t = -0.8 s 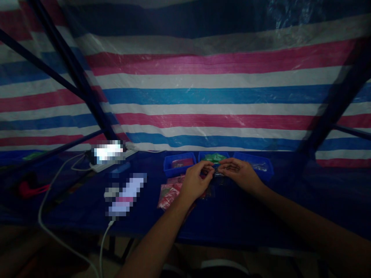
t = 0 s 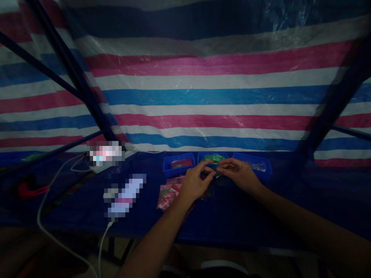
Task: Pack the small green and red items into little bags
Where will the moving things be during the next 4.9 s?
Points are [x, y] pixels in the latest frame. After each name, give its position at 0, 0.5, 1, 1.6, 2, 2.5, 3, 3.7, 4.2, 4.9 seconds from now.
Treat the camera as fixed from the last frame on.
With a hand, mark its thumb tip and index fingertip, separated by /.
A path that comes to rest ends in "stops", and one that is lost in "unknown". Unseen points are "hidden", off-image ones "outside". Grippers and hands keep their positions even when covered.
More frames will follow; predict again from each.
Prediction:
small clear plastic bag: [217, 171] [217, 170] [215, 172] [235, 157] hidden hidden hidden hidden hidden hidden
small clear plastic bag: hidden hidden hidden [221, 181] [221, 181] [219, 179] [216, 173] [217, 172] [217, 168] [218, 166]
right hand: [220, 171]/[219, 166] [222, 169]/[222, 163] [219, 174]/[217, 170] [237, 155]/[233, 152] [227, 176]/[222, 173] [225, 181]/[218, 183] [222, 173]/[219, 171] [221, 173]/[219, 170] [223, 166]/[222, 160] [227, 165]/[222, 157]

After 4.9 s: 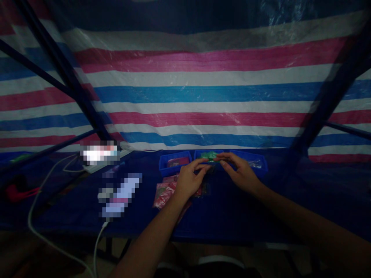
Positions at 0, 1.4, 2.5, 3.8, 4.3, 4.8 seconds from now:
small clear plastic bag: [214, 164] [212, 167] [211, 170] [205, 166] [205, 166] [214, 170]
right hand: [222, 163]/[218, 156] [219, 168]/[216, 167] [218, 172]/[212, 170] [214, 188]/[208, 188] [213, 188]/[208, 187] [221, 174]/[215, 173]

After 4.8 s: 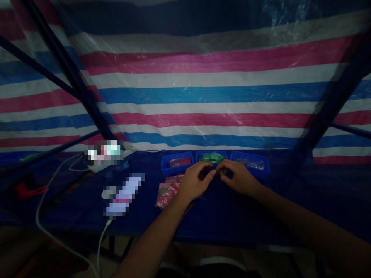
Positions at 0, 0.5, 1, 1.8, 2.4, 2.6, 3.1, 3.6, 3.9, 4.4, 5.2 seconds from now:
right hand: [222, 175]/[217, 173] [221, 173]/[217, 171] [221, 168]/[217, 167] [218, 172]/[216, 168] [217, 176]/[213, 168] [218, 176]/[214, 168] [219, 176]/[214, 167] [218, 170]/[217, 168] [218, 172]/[218, 173] [217, 172]/[215, 169] [215, 175]/[211, 170]

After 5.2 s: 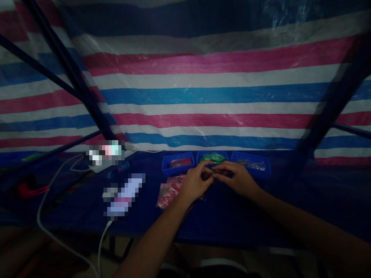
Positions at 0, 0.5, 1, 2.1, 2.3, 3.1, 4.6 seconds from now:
small clear plastic bag: [213, 172] [215, 169] [212, 172] [214, 172] [215, 172] [249, 149] hidden
small clear plastic bag: hidden hidden hidden hidden hidden [214, 178] [222, 177]
left hand: [213, 178]/[216, 164] [214, 170]/[219, 166] [212, 169]/[215, 166] [216, 173]/[216, 162] [215, 174]/[217, 162] [209, 169]/[211, 163] [221, 181]/[224, 177]
right hand: [216, 176]/[212, 170] [220, 170]/[215, 168] [216, 179]/[211, 176] [218, 176]/[213, 170] [219, 175]/[214, 172] [248, 146]/[246, 144] [224, 181]/[221, 179]

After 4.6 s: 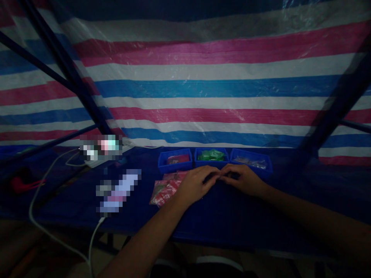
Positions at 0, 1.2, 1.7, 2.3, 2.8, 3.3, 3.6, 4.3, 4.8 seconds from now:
left hand: [219, 179]/[221, 175] [219, 181]/[222, 172] [218, 179]/[220, 171] [218, 176]/[219, 176] [216, 175]/[219, 173] [216, 175]/[219, 166] stops

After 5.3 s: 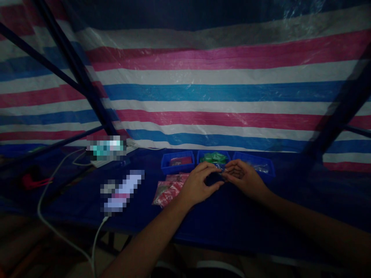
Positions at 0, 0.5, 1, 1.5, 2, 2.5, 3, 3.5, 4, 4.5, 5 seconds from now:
small clear plastic bag: [222, 173] [220, 172] [221, 173] [244, 163] hidden hidden hidden hidden hidden hidden hidden
small bag of red and green items: hidden hidden hidden hidden hidden [192, 180] [196, 176] [212, 181] [221, 182] [225, 183] [227, 183]
left hand: [223, 183]/[223, 171] [216, 174]/[220, 172] [218, 178]/[220, 164] [215, 173]/[217, 164] [209, 171]/[211, 168] [200, 185]/[202, 176] [198, 171]/[203, 166] [216, 174]/[222, 170] [224, 174]/[226, 173] [225, 175]/[221, 181] [227, 177]/[227, 174]
right hand: [224, 176]/[226, 168] [226, 174]/[225, 168] [226, 175]/[224, 173] [243, 161]/[247, 163] [239, 163]/[244, 163] [231, 174]/[230, 172] [229, 177]/[227, 174] [224, 189]/[219, 174] [228, 175]/[224, 177] [232, 172]/[227, 171] [234, 171]/[228, 171]

